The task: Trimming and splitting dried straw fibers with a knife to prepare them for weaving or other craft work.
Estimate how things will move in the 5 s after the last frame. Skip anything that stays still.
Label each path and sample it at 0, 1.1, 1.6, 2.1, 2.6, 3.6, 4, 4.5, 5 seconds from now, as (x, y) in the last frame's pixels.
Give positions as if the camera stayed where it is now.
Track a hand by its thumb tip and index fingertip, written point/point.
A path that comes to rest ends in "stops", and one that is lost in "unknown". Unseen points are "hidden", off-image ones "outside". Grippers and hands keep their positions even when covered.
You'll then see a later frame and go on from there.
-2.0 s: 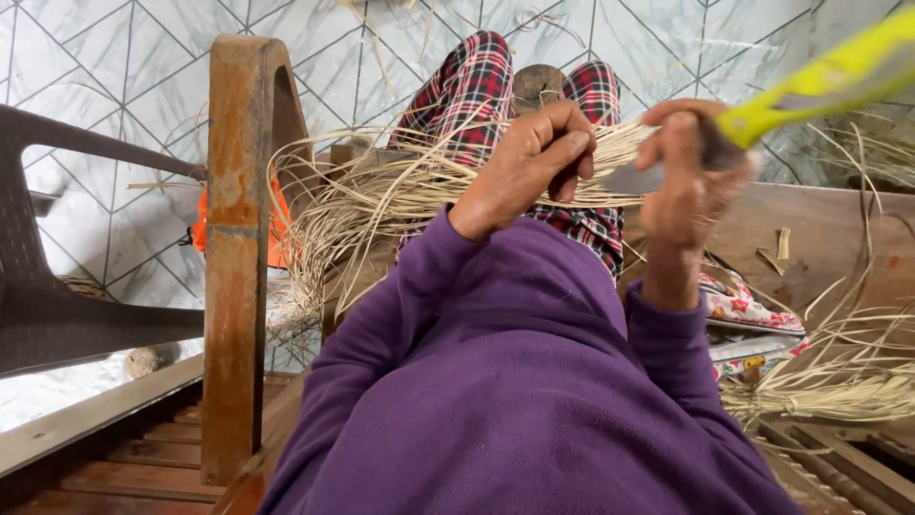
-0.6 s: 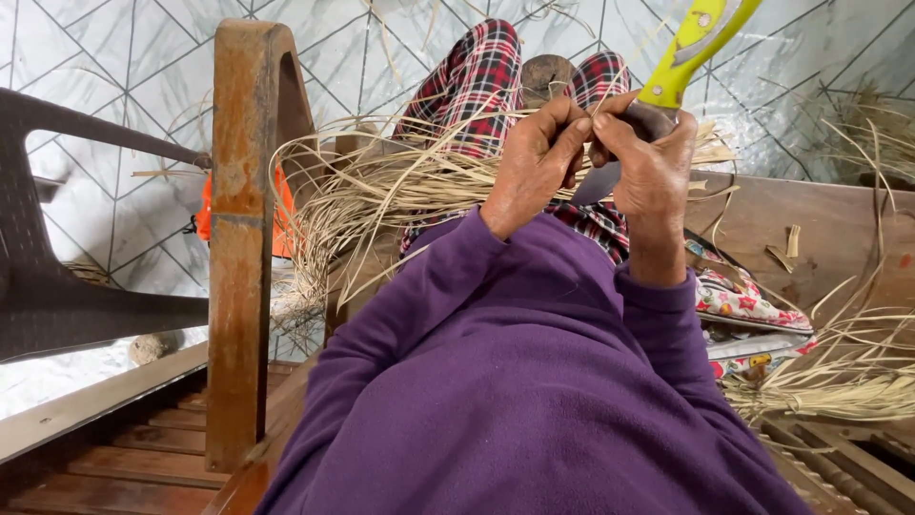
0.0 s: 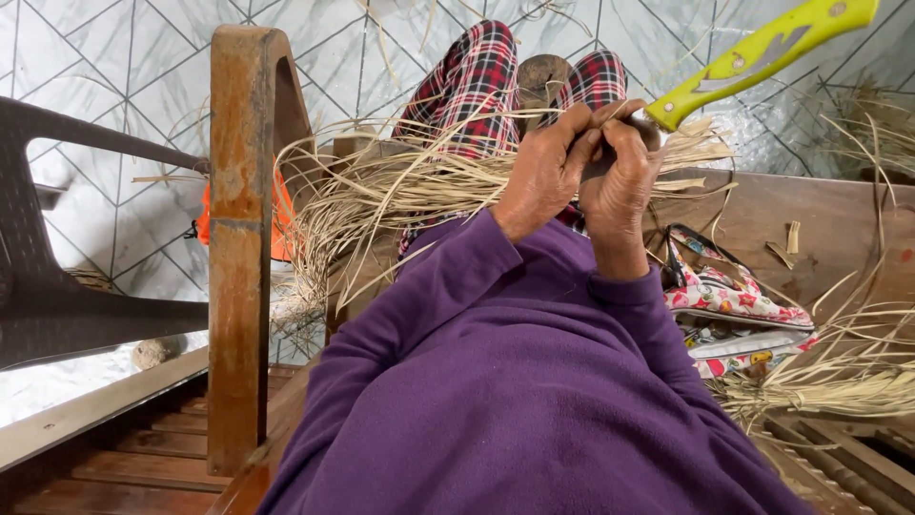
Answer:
knife with yellow-green handle: (686, 100) (748, 88) (816, 90) (821, 85) (752, 55) (685, 107) (684, 110) (687, 116) (692, 116)
single dried straw strand: (598, 124) (626, 135) (674, 127) (669, 131) (624, 130) (599, 127) (599, 129) (599, 132) (604, 137)
left hand: (597, 134)/(592, 148) (581, 175)/(567, 191) (597, 158)/(586, 181) (600, 166)/(589, 184) (574, 161)/(572, 174) (594, 134)/(591, 134) (596, 137)/(593, 135) (597, 143)/(593, 143) (602, 151)/(600, 152)
right hand: (605, 121)/(613, 120) (688, 84)/(689, 94) (778, 82)/(772, 81) (766, 66)/(774, 67) (700, 49)/(707, 65) (604, 124)/(619, 125) (604, 128)/(621, 126) (606, 129)/(625, 128) (607, 138)/(613, 137)

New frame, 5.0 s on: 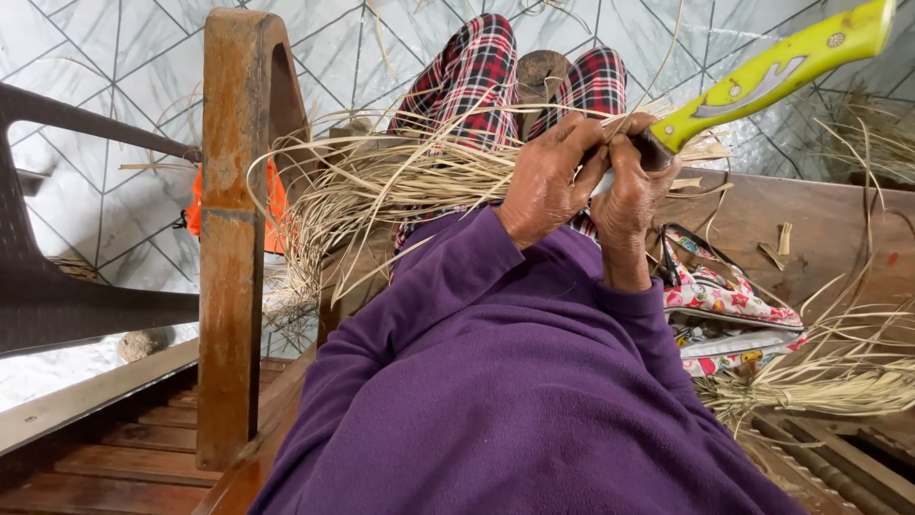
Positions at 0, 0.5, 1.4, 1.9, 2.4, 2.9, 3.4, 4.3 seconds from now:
knife with yellow-green handle: (698, 116) (708, 119) (719, 120) (707, 124) (710, 126) (709, 128) (751, 129) (749, 128)
single dried straw strand: (609, 134) (622, 143) (621, 139) (614, 137) (613, 139) (618, 151) (628, 157) (558, 113)
left hand: (607, 149)/(606, 150) (618, 159)/(625, 143) (612, 153)/(615, 157) (607, 143)/(611, 156) (609, 151)/(610, 156) (611, 166)/(611, 165) (592, 172)/(586, 182) (569, 142)/(563, 155)
right hand: (611, 136)/(618, 135) (628, 137)/(630, 139) (639, 127)/(643, 123) (625, 131)/(638, 125) (621, 138)/(636, 132) (642, 136)/(645, 139) (685, 128)/(690, 126) (712, 113)/(687, 138)

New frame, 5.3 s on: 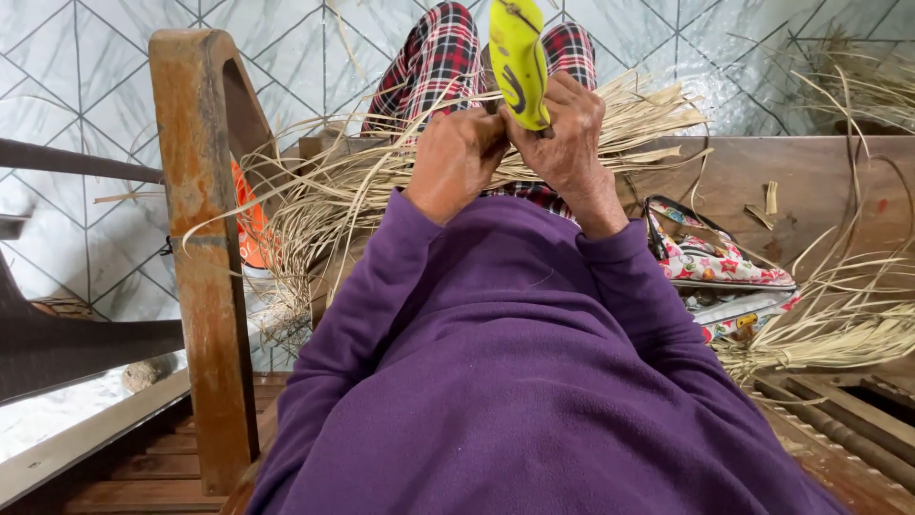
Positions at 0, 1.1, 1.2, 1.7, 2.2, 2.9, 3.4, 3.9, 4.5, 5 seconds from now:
knife with yellow-green handle: (523, 86) (559, 57) (566, 51) (609, 26) outside (620, 64) (697, 84) (690, 92) (713, 69) (657, 79)
single dried straw strand: (486, 100) (492, 94) (493, 95) (499, 118) (458, 100) (554, 97) (558, 107) (566, 125) (575, 111) (560, 106)
left hand: (509, 135)/(491, 151) (512, 133)/(490, 150) (515, 133)/(494, 154) (458, 148)/(441, 171) (218, 180)/(216, 213) (545, 117)/(548, 115) (519, 120)/(513, 129) (547, 130)/(544, 186) (536, 133)/(524, 154) (560, 114)/(558, 128)
right hand: (500, 104)/(525, 115) (514, 69)/(537, 93) (520, 59)/(542, 81) (560, 27)/(569, 39) outside (569, 83)/(556, 85) (611, 72)/(617, 92) (607, 86)/(620, 99) (643, 54)/(645, 73) (569, 102)/(582, 102)

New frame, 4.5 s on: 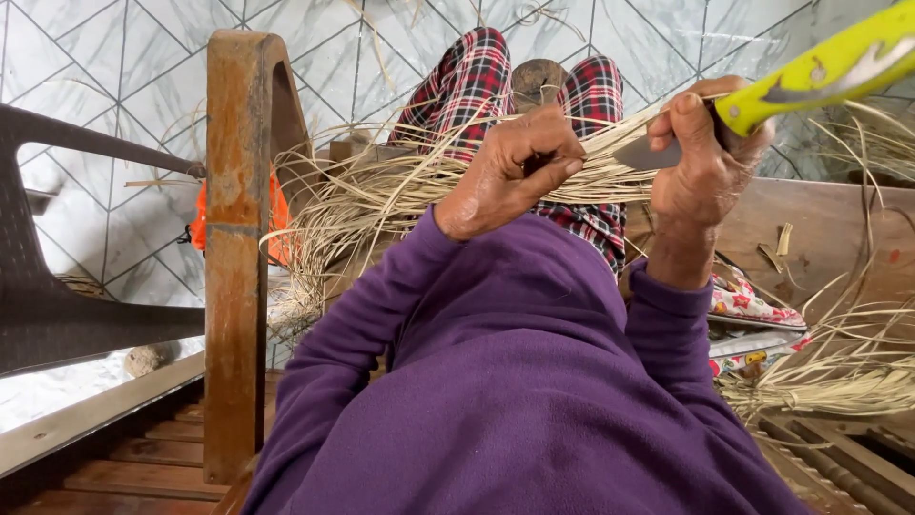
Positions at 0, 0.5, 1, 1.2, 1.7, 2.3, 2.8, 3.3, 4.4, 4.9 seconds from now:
knife with yellow-green handle: (751, 110) (694, 114) (718, 117) (727, 117) (732, 117) (772, 104) (770, 100) (841, 61) (693, 119) (666, 124)
single dried straw strand: (618, 137) (601, 132) (616, 149) (617, 162) (606, 179) (568, 173) (585, 172) (621, 134) (573, 197) (536, 125)
left hand: (582, 154)/(568, 172) (602, 139)/(599, 152) (609, 163)/(610, 163) (599, 181)/(598, 187) (568, 215)/(562, 222) (480, 223)/(472, 234) (490, 218)/(491, 222) (528, 176)/(526, 188) (540, 216)/(536, 211) (465, 135)/(472, 134)
right hand: (685, 91)/(685, 109) (607, 130)/(620, 130) (630, 136)/(630, 141) (646, 131)/(639, 133) (671, 125)/(661, 125) (706, 100)/(718, 110) (718, 82)/(727, 95) (808, 32)/(831, 53) (626, 129)/(624, 137) (590, 145)/(597, 147)

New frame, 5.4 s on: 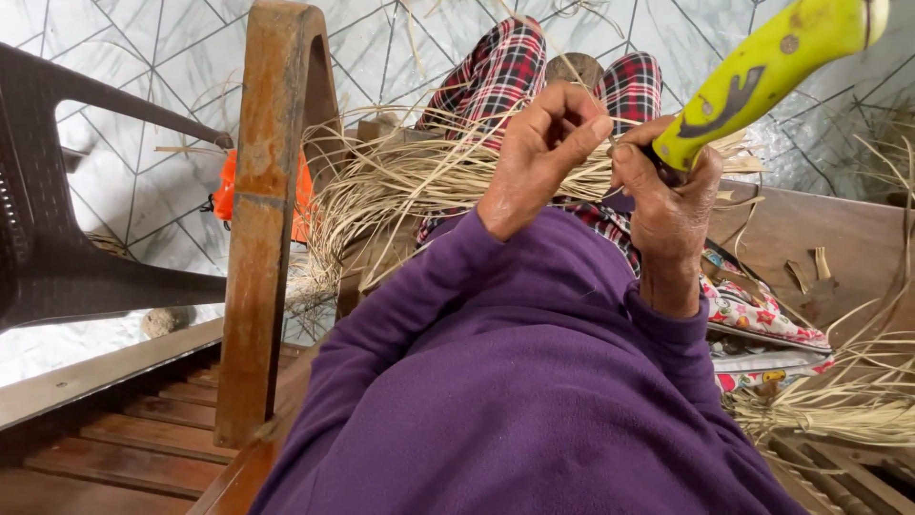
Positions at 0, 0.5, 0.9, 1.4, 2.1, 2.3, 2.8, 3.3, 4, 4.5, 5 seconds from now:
knife with yellow-green handle: (695, 132) (717, 139) (701, 143) (684, 152) (663, 168) (657, 171) (686, 154) (745, 131) (799, 142) (789, 163) (793, 161)
single dried straw strand: (618, 126) (620, 119) (614, 131) (598, 135) (589, 140) (584, 145) (601, 151) (639, 130) (674, 139) (670, 150) (675, 152)
left hand: (604, 122)/(592, 125) (593, 87)/(599, 106) (622, 120)/(631, 115) (595, 115)/(611, 106) (583, 106)/(594, 110) (577, 93)/(577, 109) (594, 102)/(612, 103) (632, 143)/(632, 138) (648, 142)/(644, 153) (663, 153)/(670, 151) (670, 155)/(675, 157)
right hand: (616, 144)/(621, 150) (636, 155)/(639, 159) (617, 147)/(626, 153) (601, 159)/(607, 165) (594, 169)/(601, 176) (590, 177)/(598, 181) (601, 168)/(608, 173) (657, 130)/(657, 129) (718, 131)/(723, 131) (689, 148)/(696, 151) (687, 149)/(700, 151)

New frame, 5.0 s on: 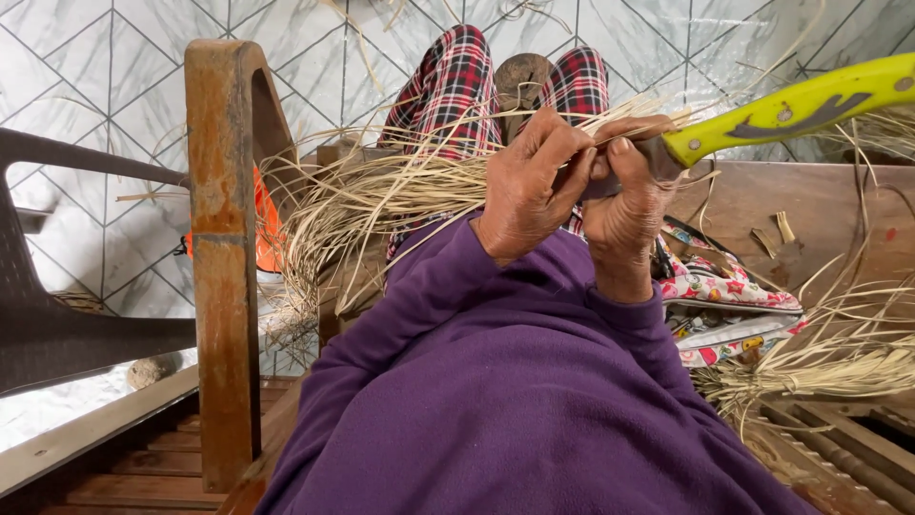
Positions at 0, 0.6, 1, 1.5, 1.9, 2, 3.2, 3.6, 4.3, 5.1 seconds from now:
single dried straw strand: (600, 142) (616, 147) (615, 148) (620, 149) (628, 157) (629, 157) (629, 139) (628, 141) (634, 151) (641, 158)
left hand: (592, 146)/(595, 147) (606, 155)/(609, 153) (608, 153)/(611, 151) (613, 156)/(617, 154) (622, 167)/(622, 163) (624, 168)/(624, 165) (620, 142)/(619, 145) (623, 141)/(618, 145) (631, 155)/(627, 155) (624, 174)/(621, 177)
right hand: (614, 136)/(627, 137) (632, 136)/(636, 136) (634, 139)/(636, 139) (644, 141)/(640, 137) (654, 137)/(650, 137) (657, 135)/(653, 135) (653, 136)/(650, 132) (650, 133)/(647, 133) (652, 140)/(650, 139) (672, 138)/(667, 136)

